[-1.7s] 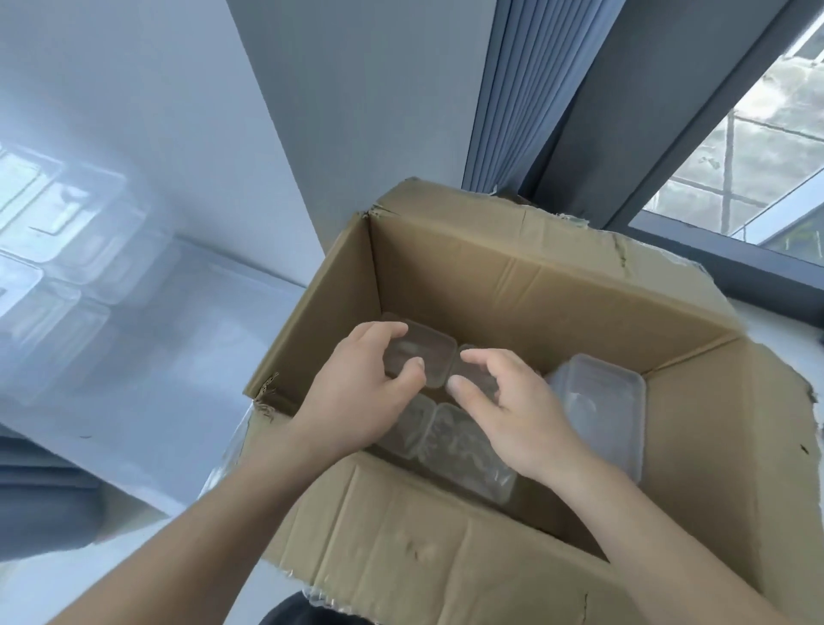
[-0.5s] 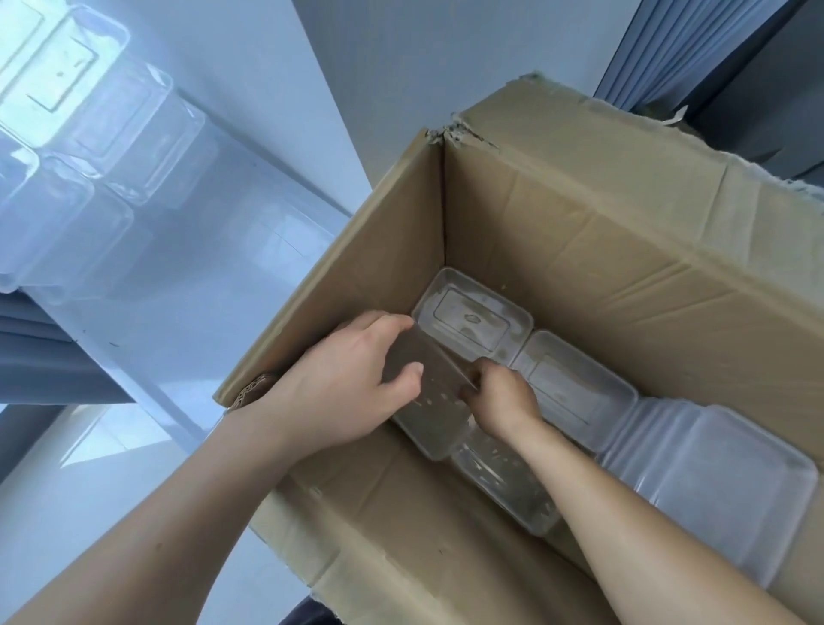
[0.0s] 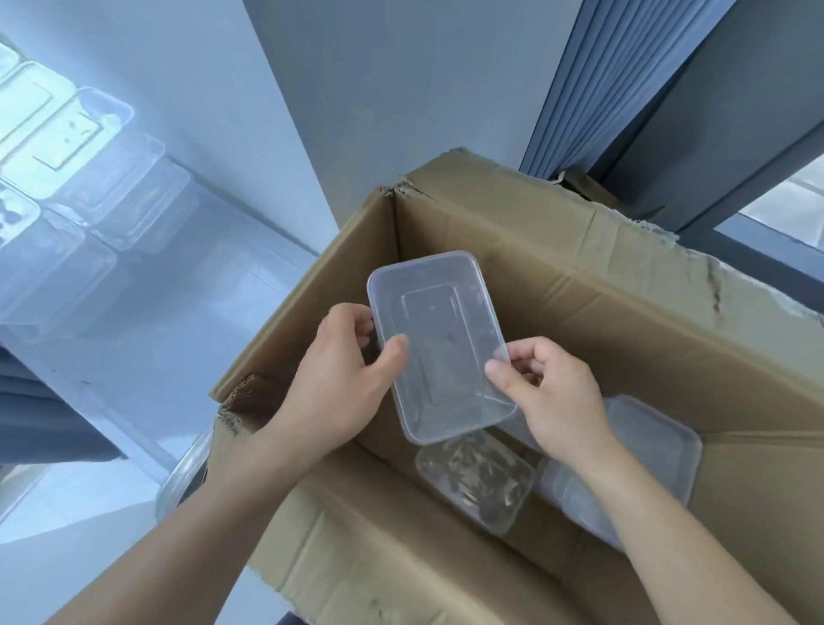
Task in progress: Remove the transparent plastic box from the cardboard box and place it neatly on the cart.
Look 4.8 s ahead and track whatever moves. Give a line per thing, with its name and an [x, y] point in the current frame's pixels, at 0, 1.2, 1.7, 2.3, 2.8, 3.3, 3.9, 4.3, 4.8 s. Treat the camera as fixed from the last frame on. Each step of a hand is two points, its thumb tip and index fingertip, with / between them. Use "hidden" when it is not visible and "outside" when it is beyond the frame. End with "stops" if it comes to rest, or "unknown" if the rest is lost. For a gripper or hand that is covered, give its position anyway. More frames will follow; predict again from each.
clear plastic box: [442, 345] [422, 344] [403, 335] [193, 420] outside outside outside outside outside
clear plastic box: [475, 479] [465, 485] [481, 440] [431, 514] outside outside outside outside outside
left hand: [402, 335]/[380, 313] [407, 337]/[392, 312] [385, 334]/[367, 299] [144, 443]/[88, 390] outside outside outside outside outside
right hand: [485, 364]/[494, 361] [483, 460]/[490, 441] [476, 419]/[503, 408] [475, 455]/[480, 362] outside outside outside outside outside

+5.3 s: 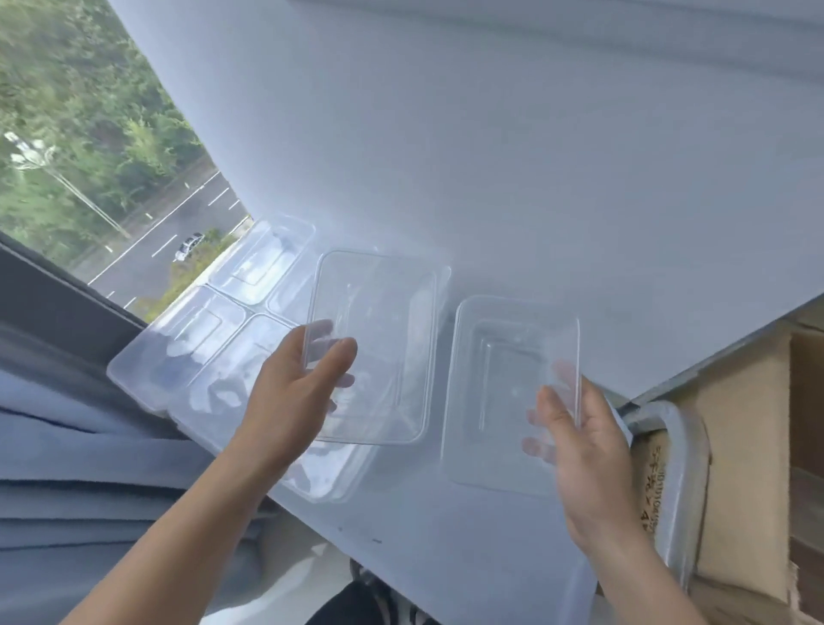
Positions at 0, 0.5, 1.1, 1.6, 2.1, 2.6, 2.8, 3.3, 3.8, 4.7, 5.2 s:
clear plastic box: [373, 348] [380, 298] [380, 284] [399, 283] [473, 332] [470, 357] stops
clear plastic box: [512, 394] [474, 364] [463, 373] stops
left hand: [351, 343]/[338, 320] [364, 287]/[359, 276] [362, 272]/[360, 261] [381, 269]/[381, 257] [428, 306]/[426, 288] [402, 297]/[402, 278] [399, 294]/[399, 275] [401, 300]/[398, 277] [405, 380]/[395, 328] outside unknown
right hand: [547, 388]/[556, 361] [497, 363]/[501, 353] [486, 375]/[485, 377] [509, 344]/[514, 348] [492, 333]/[512, 313] [488, 355]/[497, 350] [485, 358]/[493, 356] [484, 356]/[506, 352] [481, 394]/[520, 355] outside unknown

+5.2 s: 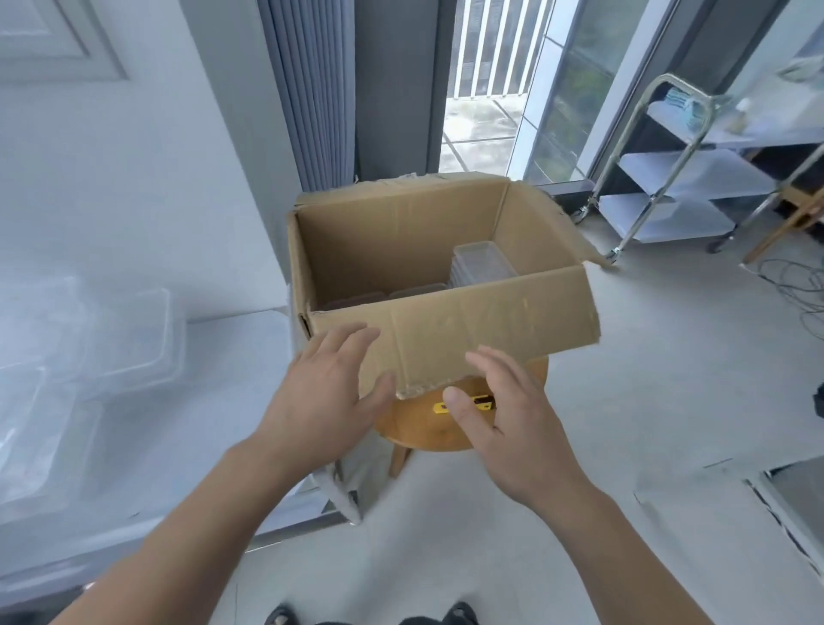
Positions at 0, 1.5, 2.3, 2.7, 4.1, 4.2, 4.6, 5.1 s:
clear plastic box: [418, 292] [418, 292] [421, 318] [424, 315] [354, 265] [355, 270] [355, 272] [358, 254]
clear plastic box: [353, 302] [353, 302] [353, 302] [353, 302] [369, 302] [369, 306] [372, 305] [387, 281]
left hand: [394, 371]/[376, 327] [384, 244]/[362, 240] [390, 268]/[369, 266] [386, 267]/[365, 266] [340, 260]/[339, 256] [341, 263]/[338, 261] [344, 266]/[337, 264] [344, 244]/[331, 244]
right hand: [452, 388]/[459, 349] [408, 246]/[405, 239] [414, 305]/[410, 295] [416, 305]/[415, 298] [377, 301]/[385, 296] [375, 306]/[389, 300] [379, 311]/[387, 312] [397, 291]/[386, 269]

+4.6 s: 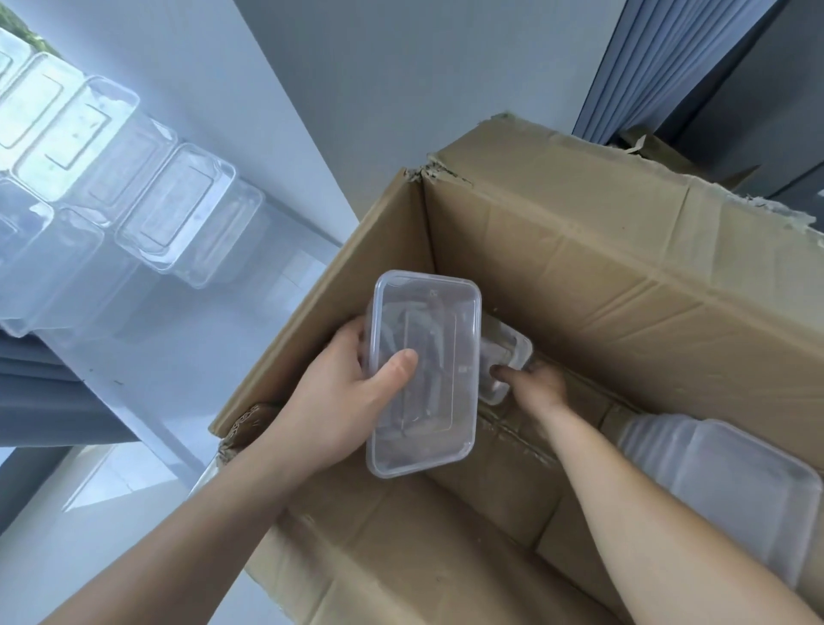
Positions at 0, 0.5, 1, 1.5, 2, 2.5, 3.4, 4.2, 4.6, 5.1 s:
clear plastic box: [424, 372] [421, 380] [303, 397] outside outside outside outside outside outside outside
clear plastic box: [487, 356] [508, 380] [535, 420] outside hidden outside outside [58, 172] [133, 190] [133, 189]
left hand: [410, 350]/[406, 333] [405, 346]/[401, 309] [276, 330]/[302, 304] outside outside outside outside outside outside outside
right hand: [491, 369]/[506, 373] [513, 403]/[541, 344] [521, 499]/[614, 452] outside unknown

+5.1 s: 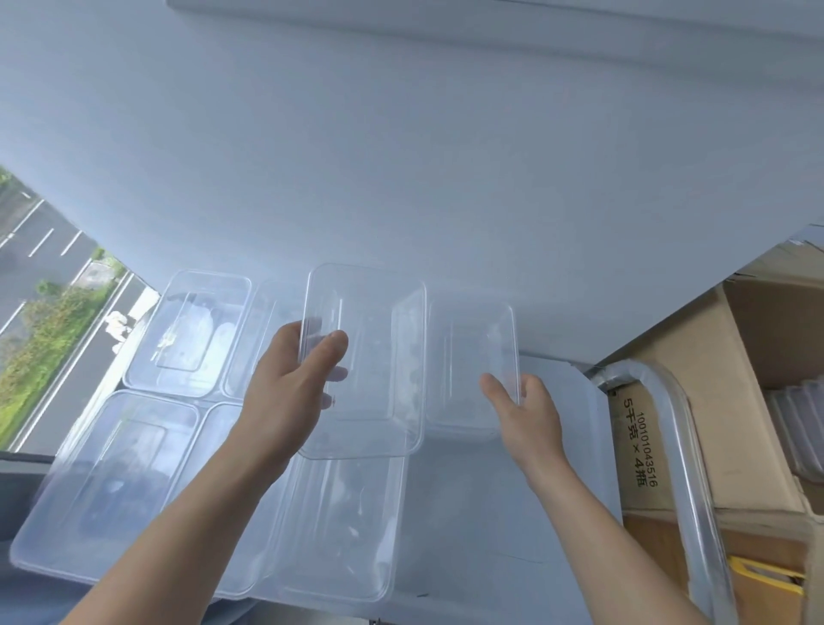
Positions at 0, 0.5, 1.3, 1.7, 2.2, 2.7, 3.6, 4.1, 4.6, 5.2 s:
clear plastic box: [363, 361] [457, 410] [512, 587] [454, 528] [446, 508] [443, 505] [436, 497] stops
left hand: [342, 338]/[335, 324] [435, 370]/[422, 355] [476, 579]/[485, 585] [414, 575]/[428, 585] [409, 557]/[427, 563] [407, 571]/[421, 580] outside/[608, 602] outside outside outside
right hand: [485, 375]/[497, 387] [550, 404]/[513, 383] [529, 567]/[533, 562] [471, 519]/[480, 520] [460, 503]/[470, 517] [455, 505]/[463, 510] outside outside outside outside

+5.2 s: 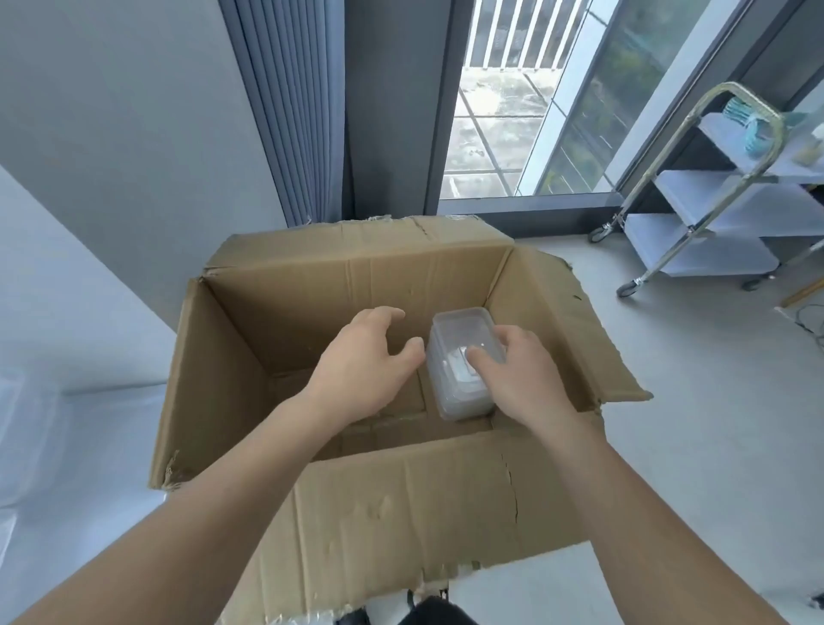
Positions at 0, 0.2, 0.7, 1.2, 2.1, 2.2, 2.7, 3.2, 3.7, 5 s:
clear plastic box: [466, 350] [466, 350] [468, 349] [463, 349] [414, 302] [409, 307] [386, 312] [383, 311] [323, 331] hidden
clear plastic box: hidden hidden hidden hidden [461, 335] [461, 335] [462, 355] [461, 351] [443, 335] hidden
left hand: [418, 336]/[400, 304] [441, 324]/[418, 300] [428, 325]/[409, 312] [420, 332]/[403, 320] [389, 301]/[408, 298] [382, 300]/[398, 306] [366, 305]/[370, 312] [363, 304]/[366, 313] [305, 329]/[306, 333] unknown
right hand: [471, 346]/[492, 324] [470, 331]/[491, 317] [458, 350]/[485, 328] [452, 358]/[495, 316] [433, 297]/[438, 291] [454, 286]/[442, 296] [457, 361]/[485, 330] [458, 360]/[487, 336] [438, 336]/[446, 306] outside

